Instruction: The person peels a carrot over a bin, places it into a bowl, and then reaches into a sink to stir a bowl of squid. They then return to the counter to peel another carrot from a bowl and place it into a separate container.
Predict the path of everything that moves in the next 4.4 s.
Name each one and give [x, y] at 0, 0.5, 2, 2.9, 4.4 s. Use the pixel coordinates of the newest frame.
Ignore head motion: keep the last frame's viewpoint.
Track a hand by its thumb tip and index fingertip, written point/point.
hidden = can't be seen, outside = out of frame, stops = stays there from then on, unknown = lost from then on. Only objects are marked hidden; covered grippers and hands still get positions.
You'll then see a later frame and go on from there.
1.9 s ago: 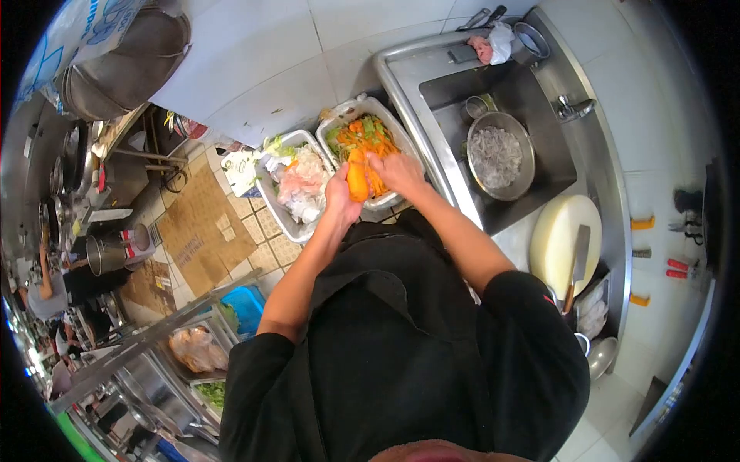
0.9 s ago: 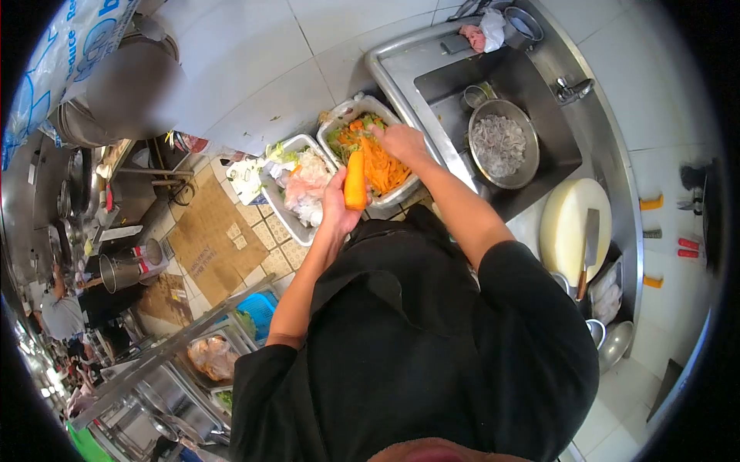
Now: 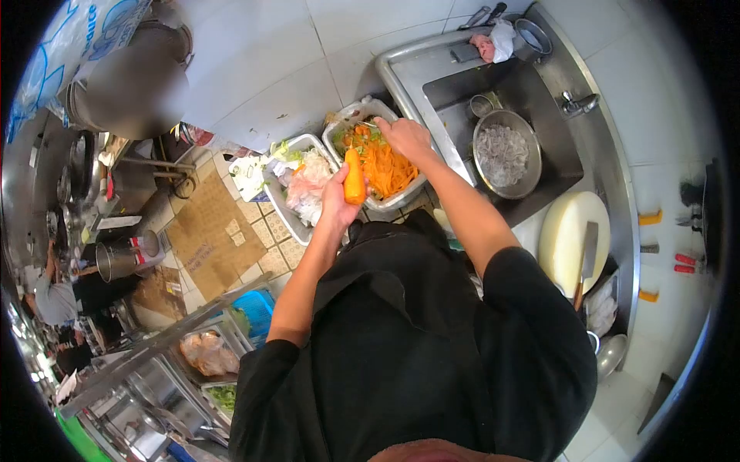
orange carrot: [354, 177] [352, 182] [348, 176] [570, 308] hidden
orange carrot: hidden hidden hidden [540, 325] [459, 176]
metal vegetable peeler: [371, 124] [359, 164] hidden hidden [458, 189]
left hand: [342, 165]/[357, 164] [340, 171]/[354, 171] [347, 183]/[344, 172] [462, 205]/[467, 190] [453, 149]/[462, 168]
right hand: [378, 119]/[396, 136] [362, 163]/[385, 175] [378, 147]/[396, 170] [573, 300]/[560, 306] [471, 197]/[464, 171]

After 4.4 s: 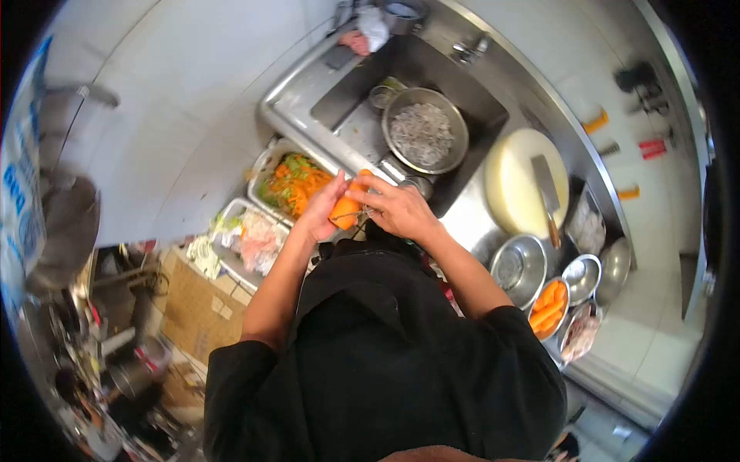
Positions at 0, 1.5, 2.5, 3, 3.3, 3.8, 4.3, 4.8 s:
orange carrot: [350, 202] [273, 228] [273, 242] [266, 238] [270, 231] [270, 239] [265, 223] [271, 237]
metal vegetable peeler: [357, 213] [297, 180] [272, 188] [280, 203] [279, 236] [276, 194] [271, 228] [273, 192]
left hand: [341, 173]/[361, 184] [262, 219]/[275, 214] [266, 231]/[273, 220] [265, 227]/[273, 219] [258, 221]/[270, 213] [261, 228]/[277, 223] [256, 215]/[265, 207] [262, 226]/[277, 222]
right hand: [375, 213]/[353, 194] [295, 185]/[317, 179] [271, 179]/[298, 182] [282, 196]/[308, 205] [277, 230]/[301, 228] [272, 189]/[299, 192] [270, 221]/[296, 220] [272, 185]/[300, 188]

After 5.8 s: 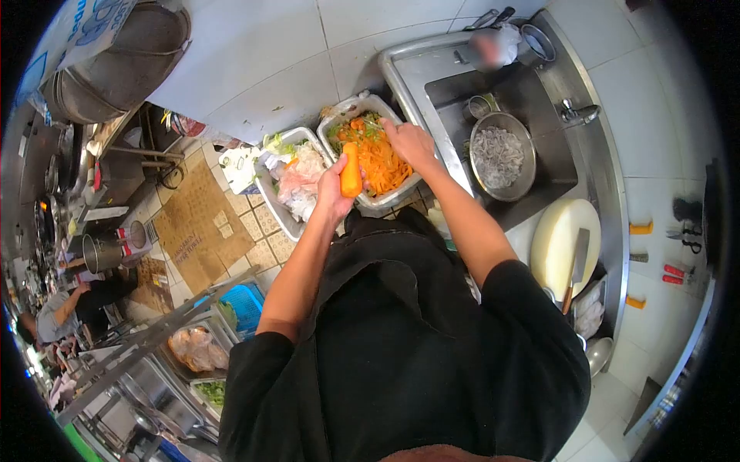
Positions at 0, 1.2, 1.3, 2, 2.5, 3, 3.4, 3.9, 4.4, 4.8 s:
orange carrot: [350, 171] [356, 164] [356, 164] [353, 164] [354, 166] [348, 172] [347, 168] [345, 165] [379, 195] [501, 263]
metal vegetable peeler: [380, 125] [363, 168] [364, 172] [384, 126] [362, 177] [372, 118] [354, 157] [361, 151] hidden hidden
left hand: [342, 156]/[355, 159] [344, 150]/[357, 149] [344, 150]/[357, 148] [342, 150]/[357, 151] [340, 152]/[353, 150] [338, 157]/[353, 158] [336, 155]/[351, 155] [351, 176]/[345, 168] [394, 194]/[391, 185] [504, 263]/[504, 258]
right hand: [384, 121]/[398, 141] [369, 162]/[388, 176] [369, 167]/[388, 180] [389, 124]/[404, 139] [367, 170]/[386, 181] [377, 115]/[395, 133] [357, 153]/[380, 167] [365, 147]/[386, 167] [431, 185]/[421, 201] [500, 269]/[493, 262]

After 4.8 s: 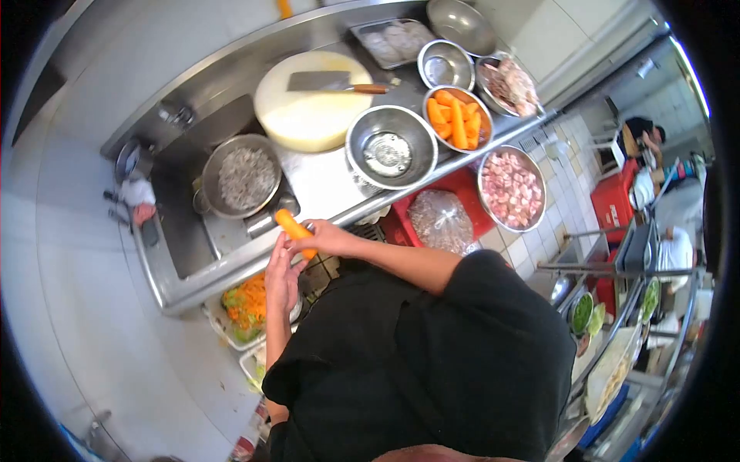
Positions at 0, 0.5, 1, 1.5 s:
orange carrot: [296, 233] [488, 118] hidden hidden
left hand: [281, 252]/[287, 236] [294, 241]/[295, 238] [262, 211]/[263, 209] [237, 205]/[234, 200]
right hand: [295, 244]/[301, 235] [479, 115]/[493, 122] [441, 83]/[441, 75] outside

